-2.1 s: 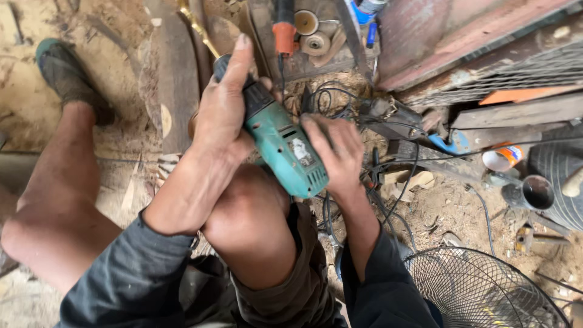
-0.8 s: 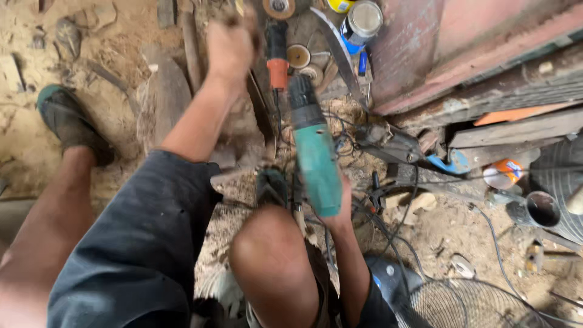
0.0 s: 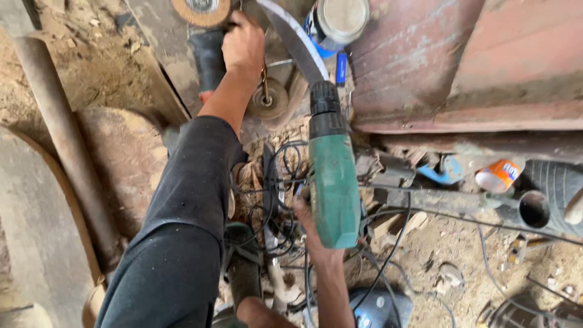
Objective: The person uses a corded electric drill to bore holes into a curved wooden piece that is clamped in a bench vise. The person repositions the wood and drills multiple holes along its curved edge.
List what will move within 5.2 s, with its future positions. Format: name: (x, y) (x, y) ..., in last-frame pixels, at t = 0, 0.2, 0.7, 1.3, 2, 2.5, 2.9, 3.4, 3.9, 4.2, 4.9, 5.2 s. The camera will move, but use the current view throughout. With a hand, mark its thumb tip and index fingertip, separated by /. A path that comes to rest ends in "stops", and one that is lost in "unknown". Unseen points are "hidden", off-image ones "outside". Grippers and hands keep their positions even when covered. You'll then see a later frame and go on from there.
teal corded electric drill: (332, 173) (330, 177) (298, 222) outside outside outside outside outside outside outside outside outside
silver drill bit: hidden (247, 11) (200, 68) hidden hidden hidden hidden hidden hidden hidden hidden hidden
left hand: (247, 34)/(240, 28) (247, 40)/(238, 24) (206, 97)/(206, 93) unknown
right hand: (295, 201)/(305, 188) (295, 204)/(312, 186) (327, 222)/(308, 230) outside outside outside outside outside outside outside unknown

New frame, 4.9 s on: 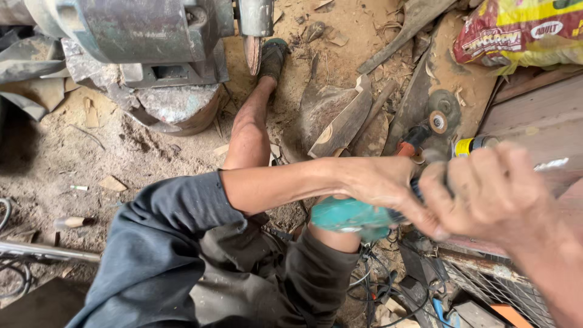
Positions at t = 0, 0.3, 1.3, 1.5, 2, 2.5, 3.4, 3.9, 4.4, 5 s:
teal corded electric drill: (360, 215) (337, 243) (447, 150) (453, 140) (256, 125) (185, 126) (205, 166) (206, 167) (204, 170) (206, 172)
silver drill bit: (549, 165) (477, 178) hidden hidden hidden outside (105, 82) (107, 83) (105, 86) (109, 88)
curved wooden piece: (344, 121) (344, 121) (326, 106) (311, 103) outside outside (91, 3) stops
left hand: (425, 236)/(407, 226) (397, 236)/(377, 221) (320, 128)/(278, 117) (300, 130)/(286, 123) outside (9, 66)/(17, 54) (32, 66)/(38, 56) (40, 68)/(32, 62) (41, 67)/(18, 46) (36, 69)/(16, 47)
right hand: (445, 168)/(451, 164) (407, 191)/(413, 192) (386, 172)/(412, 159) (371, 160)/(388, 144) (235, 149)/(218, 106) (177, 161)/(179, 148) (206, 195)/(207, 184) (206, 192)/(208, 181) (205, 197)/(205, 180) (212, 198)/(207, 182)

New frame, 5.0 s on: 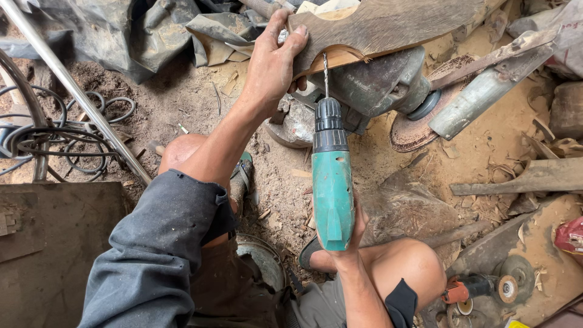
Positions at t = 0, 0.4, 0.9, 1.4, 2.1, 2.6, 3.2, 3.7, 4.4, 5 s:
teal corded electric drill: (332, 182) (331, 183) (330, 183) (331, 184) (325, 185) (330, 185) (335, 178) (337, 170) (338, 179) (340, 179)
silver drill bit: (326, 76) (324, 75) (323, 76) (324, 77) (325, 82) (328, 79) (330, 74) (337, 69) (341, 74) (344, 75)
curved wooden piece: (384, 26) (384, 24) (384, 23) (385, 25) (383, 29) (382, 29) (393, 20) (409, 15) (422, 25) (411, 30)
left hand: (303, 33)/(296, 9) (302, 31)/(294, 7) (307, 33)/(297, 8) (310, 34)/(302, 11) (285, 19)/(299, 20) (311, 38)/(302, 8) (318, 33)/(304, 6) (329, 27)/(311, 2) (339, 28)/(325, 5) (339, 33)/(321, 9)
right hand: (318, 205)/(327, 190) (316, 209)/(329, 190) (317, 208)/(326, 192) (322, 206)/(339, 182) (314, 207)/(328, 188) (317, 210)/(337, 185) (334, 197)/(342, 182) (330, 197)/(349, 179) (329, 207)/(354, 174) (328, 210)/(353, 176)

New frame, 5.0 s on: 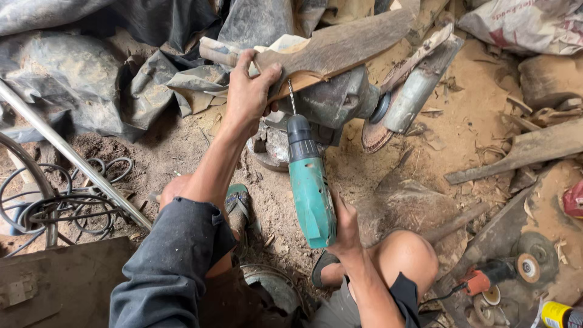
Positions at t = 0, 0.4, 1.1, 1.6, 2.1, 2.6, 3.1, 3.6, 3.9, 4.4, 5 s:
teal corded electric drill: (311, 187) (310, 180) (308, 181) (305, 180) (301, 178) (298, 183) (307, 185) (309, 183) (310, 184) (309, 183) (304, 179)
right hand: (306, 217)/(322, 181) (306, 209)/(318, 179) (298, 215)/(318, 178) (298, 211)/(316, 178) (299, 206)/(315, 176) (298, 210)/(318, 177) (305, 211)/(323, 180) (311, 209)/(324, 183) (314, 207)/(324, 180) (313, 204)/(321, 179) (305, 206)/(320, 173)

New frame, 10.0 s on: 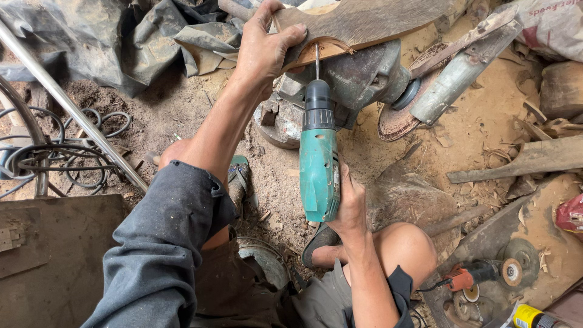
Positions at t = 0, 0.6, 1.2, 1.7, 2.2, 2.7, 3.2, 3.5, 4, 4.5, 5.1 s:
teal corded electric drill: (319, 158) (317, 153) (343, 173) (323, 164) (321, 164) (321, 164) (323, 161) (322, 160) (319, 157) (318, 153) (335, 174)
silver drill bit: (317, 61) (317, 59) (358, 60) (319, 63) (322, 65) (321, 64) (321, 62) (320, 62) (321, 61) (319, 60) (347, 61)
curved wooden piece: (366, 21) (365, 21) (371, 10) (368, 19) (366, 23) (364, 23) (365, 24) (364, 24) (366, 25) (364, 27) (384, 17)
left hand: (302, 29)/(293, 8) (303, 28)/(293, 8) (312, 37)/(309, 1) (297, 28)/(290, 6) (299, 27)/(293, 7) (300, 26)/(291, 3) (303, 29)/(291, 6) (302, 29)/(292, 8) (301, 29)/(289, 5) (301, 31)/(292, 9) (318, 36)/(318, 10)
right hand: (316, 185)/(335, 154) (314, 184)/(337, 146) (332, 194)/(358, 173) (313, 193)/(338, 164) (312, 191)/(338, 162) (317, 193)/(343, 160) (316, 190)/(338, 159) (316, 189)/(335, 159) (313, 187)/(333, 157) (312, 185)/(335, 149) (332, 188)/(355, 166)

